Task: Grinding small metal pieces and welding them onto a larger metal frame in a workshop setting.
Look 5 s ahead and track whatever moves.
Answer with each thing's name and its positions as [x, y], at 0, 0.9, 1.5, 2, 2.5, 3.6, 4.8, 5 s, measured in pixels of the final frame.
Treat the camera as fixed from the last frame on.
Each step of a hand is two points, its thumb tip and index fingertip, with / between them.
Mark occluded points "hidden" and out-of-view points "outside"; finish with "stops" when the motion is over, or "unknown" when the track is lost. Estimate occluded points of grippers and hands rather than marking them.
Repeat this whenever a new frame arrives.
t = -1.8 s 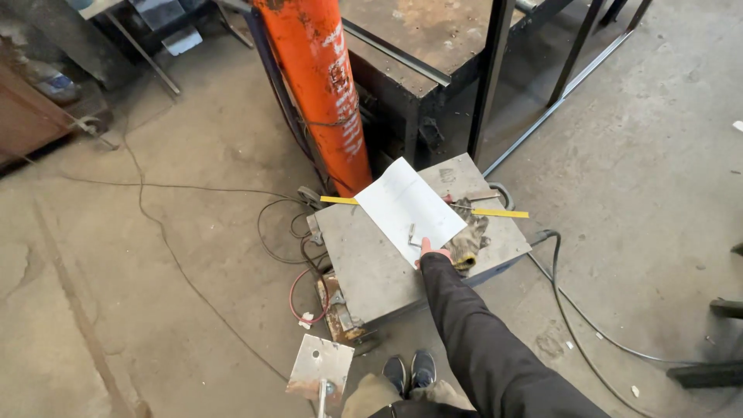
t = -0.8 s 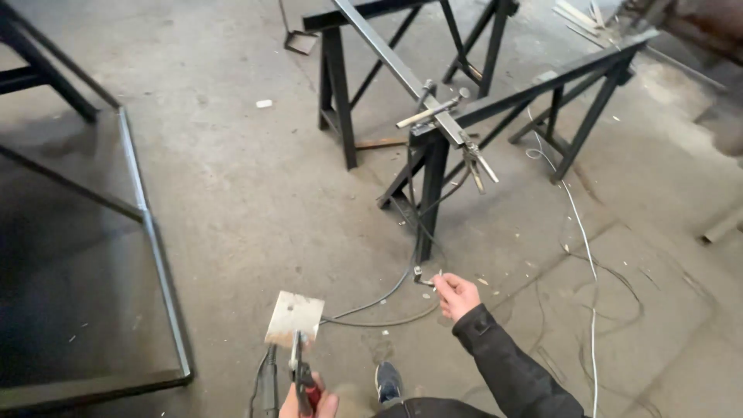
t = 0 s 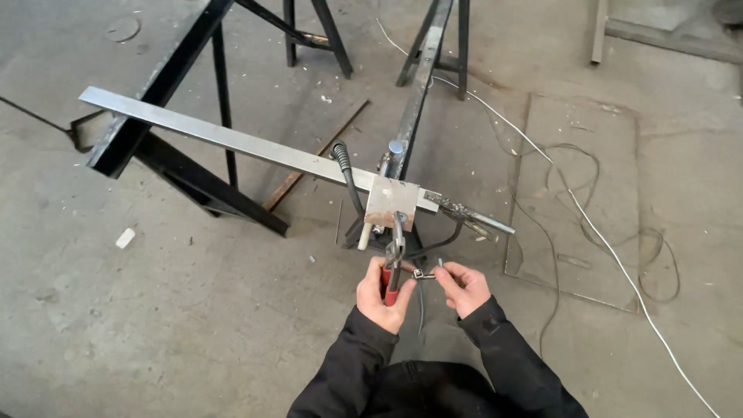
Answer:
red-handled pliers: [394, 261] [390, 236] [345, 260] [294, 287] [266, 383] [284, 249] [252, 164] [248, 161]
square metal plate with hole: [391, 202] [366, 181] [313, 211] [259, 235] [232, 321] [234, 195] [170, 86] [168, 81]
small bent metal rod: [430, 274] [397, 252] [379, 240] [379, 240] [396, 251] [338, 195] [342, 113] [360, 118]
small square metal sleeve: [417, 274] [412, 239] [382, 276] [334, 297] hidden [333, 261] [318, 178] [318, 172]
metal locking clamp: [467, 215] [490, 227] [383, 16] stops
left hand: [414, 279]/[401, 268] [413, 247]/[404, 238] [384, 281]/[373, 263] [334, 303]/[323, 284] [293, 379]/[319, 383] [334, 267]/[319, 247] [319, 192]/[296, 160] [323, 186]/[296, 154]
right hand: [438, 268]/[437, 269] [473, 274]/[487, 255] [457, 236]/[457, 223] [418, 298]/[423, 292] [405, 277]/[408, 278] [393, 238]/[383, 242] [402, 183]/[401, 190] [404, 177]/[406, 184]

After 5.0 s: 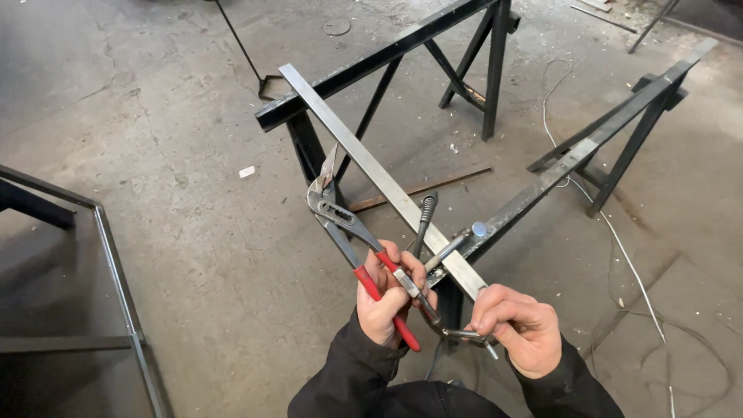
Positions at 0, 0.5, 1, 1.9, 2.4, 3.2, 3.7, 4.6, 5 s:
red-handled pliers: [354, 246] [371, 226] [369, 210] [367, 214] [380, 219] [427, 279] [433, 276] [442, 286] [445, 286]
square metal plate with hole: [329, 166] [349, 136] [341, 113] [334, 125] [354, 139] [417, 238] [428, 239] [453, 249] [465, 248]
small bent metal rod: [460, 334] [491, 304] [484, 272] [475, 237] [466, 214] [461, 246] [463, 246] hidden hidden
small square metal sleeve: [406, 282] [421, 267] [423, 245] [429, 247] [433, 238] [442, 274] [446, 274] hidden hidden
metal locking clamp: [517, 289] [517, 289] [517, 289] [517, 289] [517, 289] [489, 296] [495, 297] [490, 299] [488, 305]
left hand: [405, 295]/[395, 258] [415, 281]/[411, 246] [414, 262]/[407, 222] [421, 263]/[411, 230] [449, 264]/[422, 237] [451, 280]/[438, 277] [449, 281]/[439, 277] [443, 288]/[440, 282] [442, 290]/[440, 280]
right hand: [484, 327]/[484, 336] [499, 304]/[494, 311] [494, 313]/[486, 317] [491, 247]/[486, 250] [493, 248]/[491, 256] [482, 339]/[500, 352] [496, 350]/[514, 356] [501, 344]/[520, 344] [502, 346]/[519, 345]

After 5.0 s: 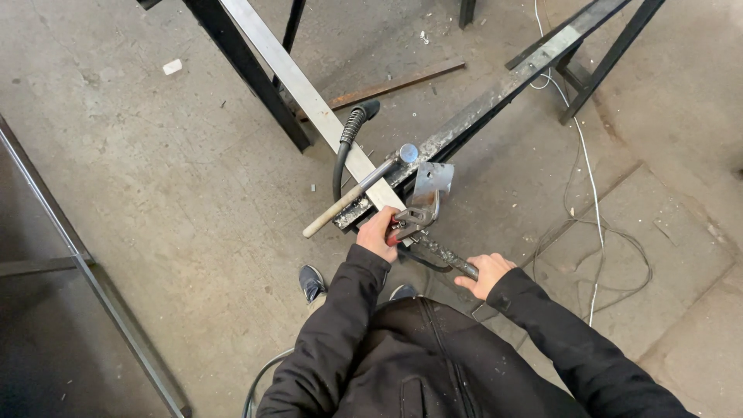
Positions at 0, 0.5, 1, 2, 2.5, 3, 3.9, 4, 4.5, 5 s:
red-handled pliers: [406, 224] [403, 223] [408, 226] [357, 273] [370, 292] [359, 289] [354, 291] [353, 294] [313, 237] [294, 216]
square metal plate with hole: [432, 183] [424, 181] [441, 186] [375, 222] [418, 254] [414, 262] [406, 266] [404, 271] [402, 274] [391, 256]
metal locking clamp: [448, 257] [447, 255] [450, 259] [449, 222] stops
left hand: [404, 228]/[402, 218] [403, 229]/[399, 218] [409, 231]/[405, 219] [369, 284]/[356, 278] [364, 310]/[363, 297] [346, 307]/[352, 289] [351, 295]/[357, 283] [351, 292]/[353, 281] [286, 186]/[302, 190] [254, 142]/[280, 163]
right hand: [457, 277]/[473, 275] [462, 278]/[470, 270] [464, 285]/[471, 277] [470, 280]/[485, 249] [426, 275]/[417, 268] [412, 280]/[412, 265] [393, 287]/[398, 268] [391, 292]/[397, 271] [460, 316]/[466, 276] [403, 295]/[417, 268]

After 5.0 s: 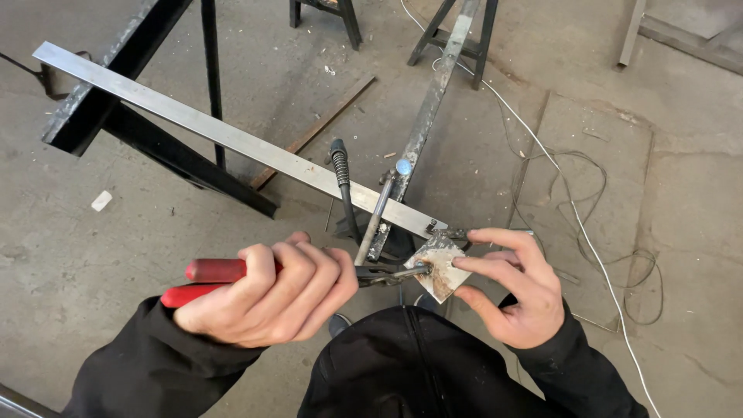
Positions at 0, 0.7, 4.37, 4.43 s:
red-handled pliers: [354, 276] [318, 276] hidden hidden
square metal plate with hole: [440, 266] [405, 254] outside outside
left hand: [292, 233]/[318, 239] [252, 242]/[279, 241] unknown
right hand: [458, 291]/[458, 264] [451, 290]/[470, 253] outside outside

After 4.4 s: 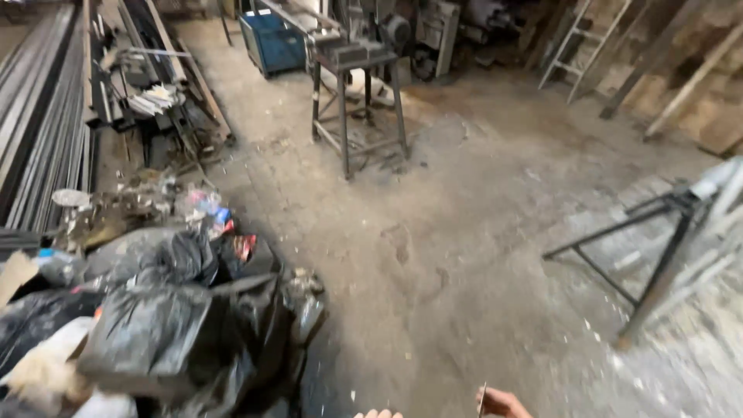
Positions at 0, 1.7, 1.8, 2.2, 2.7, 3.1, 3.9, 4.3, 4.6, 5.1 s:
red-handled pliers: hidden hidden hidden [276, 82] [315, 51] [330, 46] [344, 61] [344, 63] [344, 58] [344, 56]
square metal plate with hole: [482, 401] hidden hidden [300, 73] [339, 50] [355, 29] [365, 44] stops
right hand: [486, 387]/[474, 389] [316, 127]/[332, 130] [318, 122]/[333, 128] [306, 105]/[314, 105] [317, 36]/[333, 37] [330, 29]/[346, 23] [346, 29]/[361, 27] stops

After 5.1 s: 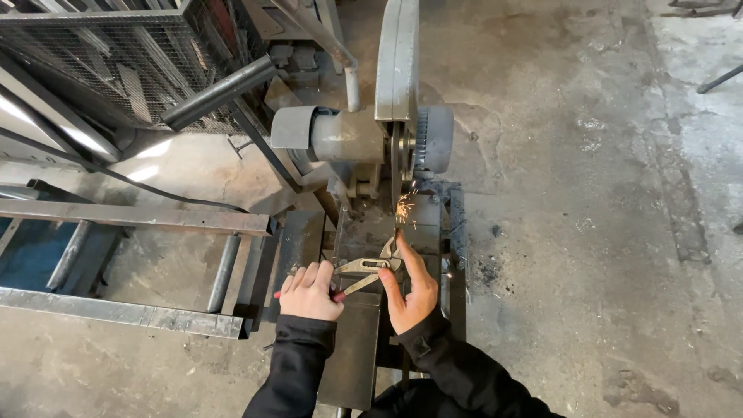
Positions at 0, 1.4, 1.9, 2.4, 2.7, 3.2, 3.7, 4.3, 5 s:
red-handled pliers: [354, 274] [381, 280] [376, 265] [377, 263] [376, 264] [375, 267] [378, 284] [379, 316] [368, 325]
square metal plate with hole: [396, 230] [433, 243] [413, 229] [415, 226] [415, 226] [416, 229] [434, 241] [491, 285] [501, 312]
left hand: [347, 285]/[328, 277] [359, 288]/[354, 273] [362, 270]/[350, 266] [364, 269]/[351, 267] [365, 272]/[350, 268] [364, 273]/[349, 267] [346, 282]/[345, 275] [315, 280]/[342, 290] [294, 281]/[324, 299]
right hand: [381, 270]/[398, 237] [414, 285]/[437, 254] [395, 266]/[416, 232] [398, 263]/[416, 232] [396, 262]/[416, 231] [396, 264]/[414, 233] [418, 289]/[438, 255] [467, 313]/[497, 290] [470, 333]/[508, 313]

